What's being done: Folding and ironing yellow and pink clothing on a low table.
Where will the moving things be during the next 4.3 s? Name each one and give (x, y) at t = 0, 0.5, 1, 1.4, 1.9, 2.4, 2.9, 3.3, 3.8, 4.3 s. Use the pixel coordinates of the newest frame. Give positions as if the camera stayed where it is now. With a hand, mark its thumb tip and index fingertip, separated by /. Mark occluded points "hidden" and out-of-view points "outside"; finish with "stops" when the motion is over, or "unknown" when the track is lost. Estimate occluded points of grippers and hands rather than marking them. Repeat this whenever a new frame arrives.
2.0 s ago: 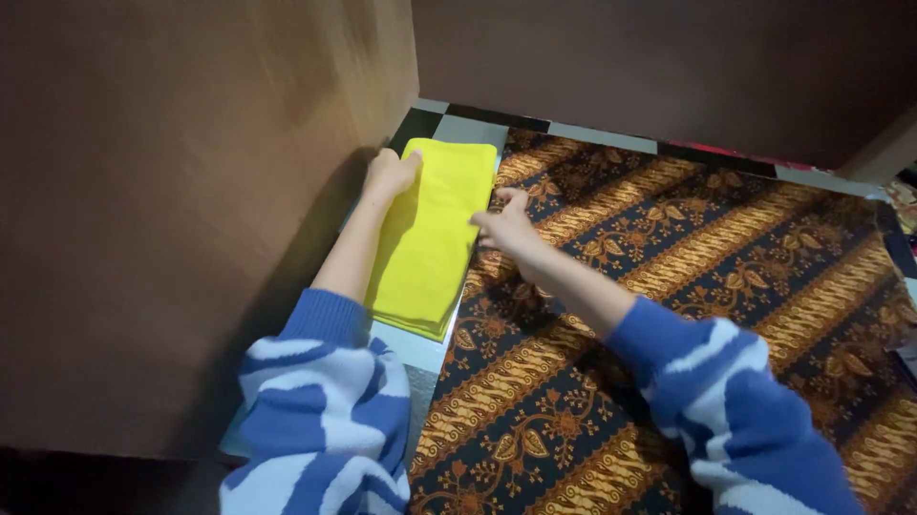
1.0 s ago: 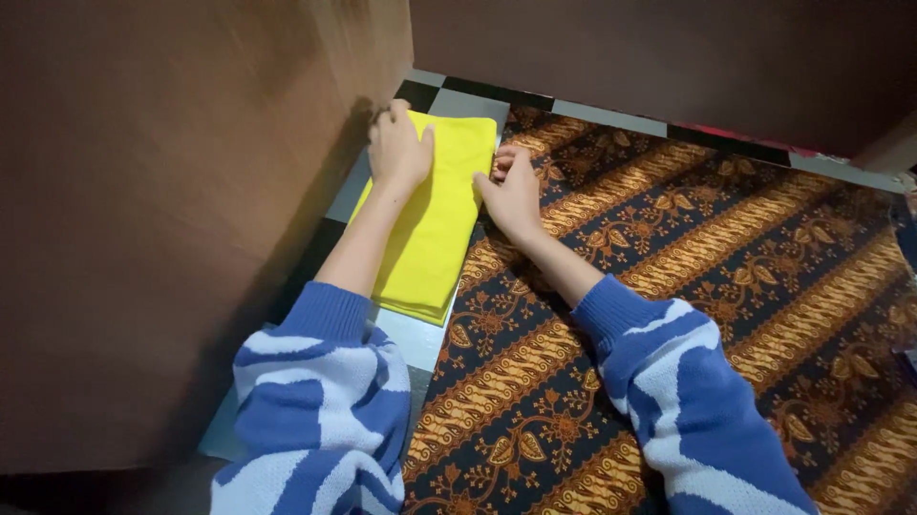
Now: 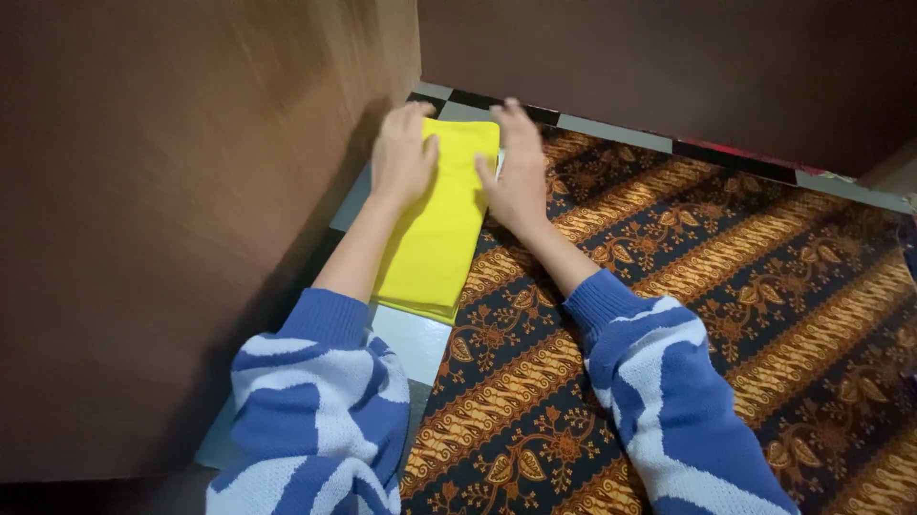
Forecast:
left hand: (433, 141)/(419, 106) (459, 173)/(439, 137) (458, 177)/(444, 140) (469, 187)/(453, 146) (467, 188)/(456, 147) (635, 354)/(668, 313) outside outside outside outside
right hand: (478, 157)/(500, 113) (446, 213)/(472, 174) (416, 251)/(442, 212) (403, 288)/(429, 257) (425, 334)/(424, 282) outside/(753, 493) outside outside outside outside

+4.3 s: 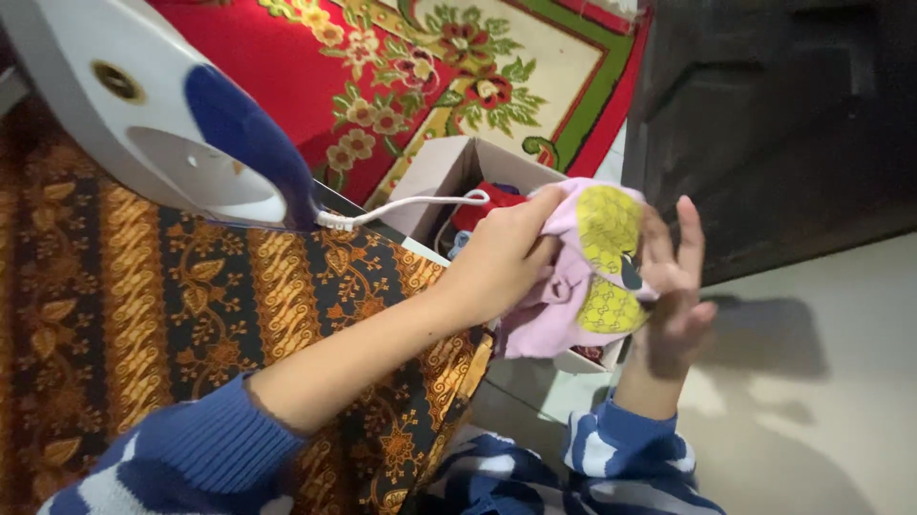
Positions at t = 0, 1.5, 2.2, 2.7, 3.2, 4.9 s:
pink Mickey Mouse T-shirt: (585, 260) outside outside outside outside outside
right hand: (673, 301)/(672, 207) (17, 346)/outside outside outside outside unknown

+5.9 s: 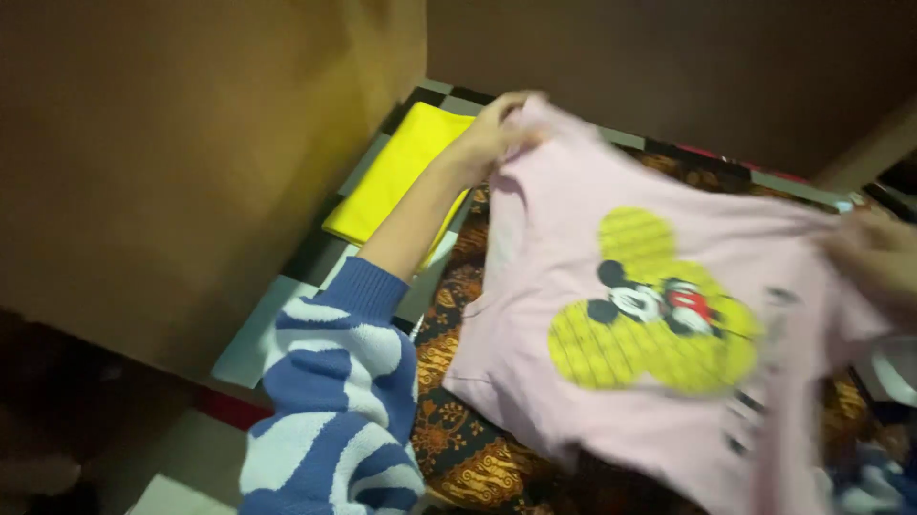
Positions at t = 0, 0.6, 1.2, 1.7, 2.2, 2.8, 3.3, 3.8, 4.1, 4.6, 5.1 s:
pink Mickey Mouse T-shirt: (666, 308) (627, 327) (616, 337) (616, 335) (617, 336) (614, 331) (604, 343) (612, 335) (620, 318) (631, 317) (633, 315)
left hand: (542, 137)/(540, 98) (540, 161)/(540, 125) (548, 174)/(539, 146) (547, 172)/(553, 144) (564, 178)/(540, 165) (568, 152)/(566, 134) (571, 164)/(562, 144) (540, 193)/(517, 153) (530, 215)/(504, 204) (515, 250)/(502, 208) (487, 328)/(474, 289)

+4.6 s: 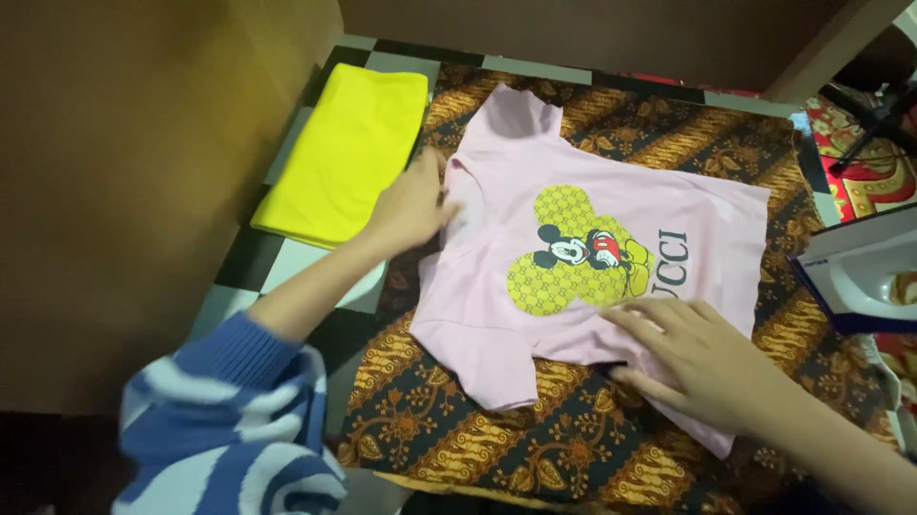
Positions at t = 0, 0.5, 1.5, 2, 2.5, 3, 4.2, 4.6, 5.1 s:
left hand: (458, 207)/(435, 164) (442, 297)/(421, 259) (429, 361)/(424, 302) (431, 384)/(429, 320) (410, 357)/(402, 299) (436, 276)/(422, 245) (747, 185)/(748, 170) (770, 168)/(760, 159) (730, 180)/(718, 151)
right hand: (620, 378)/(603, 310) (718, 422)/(707, 379) (758, 452)/(762, 415) (540, 405)/(495, 380) (553, 419)/(506, 394) (594, 395)/(564, 356) (784, 424)/(797, 401) (795, 424)/(796, 410) (796, 434)/(798, 417)

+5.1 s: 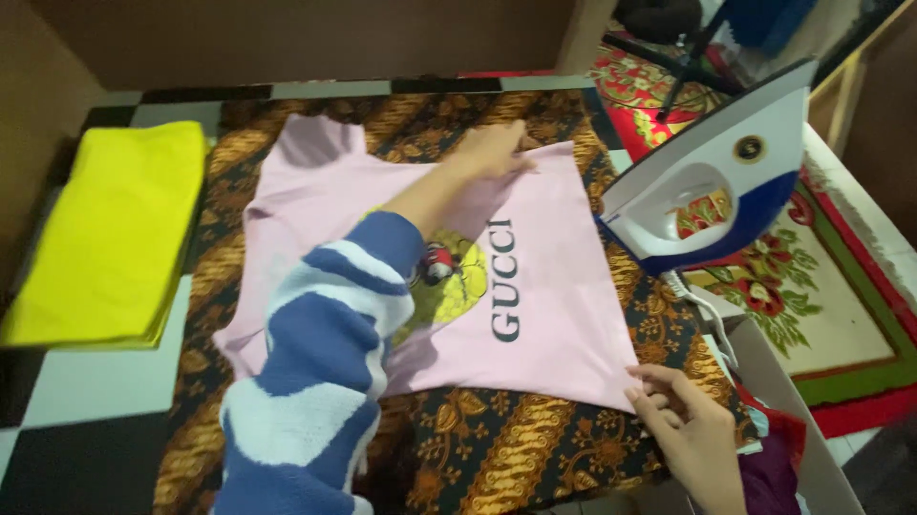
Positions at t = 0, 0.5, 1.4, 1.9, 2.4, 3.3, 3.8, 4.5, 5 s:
pink Mickey Mouse T-shirt: (423, 265) (433, 265) (405, 286) stops
left hand: (535, 164)/(518, 139) (433, 173)/(418, 155) (371, 396)/(374, 382) (327, 361)/(318, 298) (353, 318)/(332, 263) (442, 301)/(424, 247) (411, 369)/(388, 288) (503, 290)/(494, 241) (552, 240)/(553, 200)
right hand: (635, 392)/(636, 373) (524, 420)/(509, 378) (510, 391)/(464, 375) (411, 331)/(401, 281) (494, 290)/(524, 239) (466, 304)/(481, 255) (565, 351)/(595, 291) (533, 289)/(554, 247) (530, 338)/(555, 282)

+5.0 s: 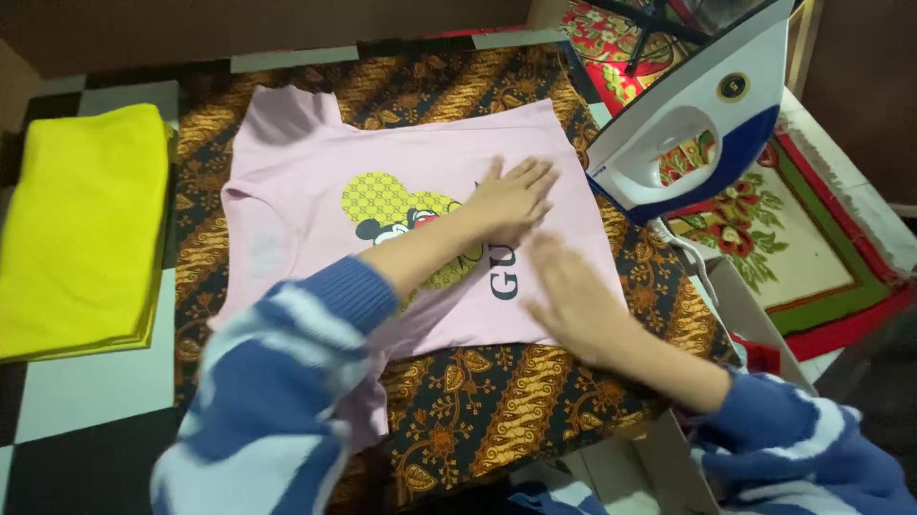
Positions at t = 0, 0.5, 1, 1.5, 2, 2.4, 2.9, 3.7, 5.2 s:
pink Mickey Mouse T-shirt: (411, 236) (411, 236) (411, 236) (411, 236) (411, 236) (411, 236) (433, 237) (425, 244) (420, 248)
left hand: (544, 201)/(543, 163) (558, 172)/(543, 127) (470, 215)/(460, 171) (318, 285)/(276, 238) (291, 306)/(269, 281) (277, 289)/(255, 278) (245, 197)/(240, 181) (242, 205)/(236, 184) (263, 339)/(242, 332)
right hand: (532, 293)/(553, 238) (558, 350)/(549, 292) (599, 357)/(595, 294) (474, 303)/(455, 239) (306, 231)/(283, 189) (266, 201)/(257, 183) (318, 112)/(329, 78) (284, 92)/(295, 80) (462, 369)/(418, 339)

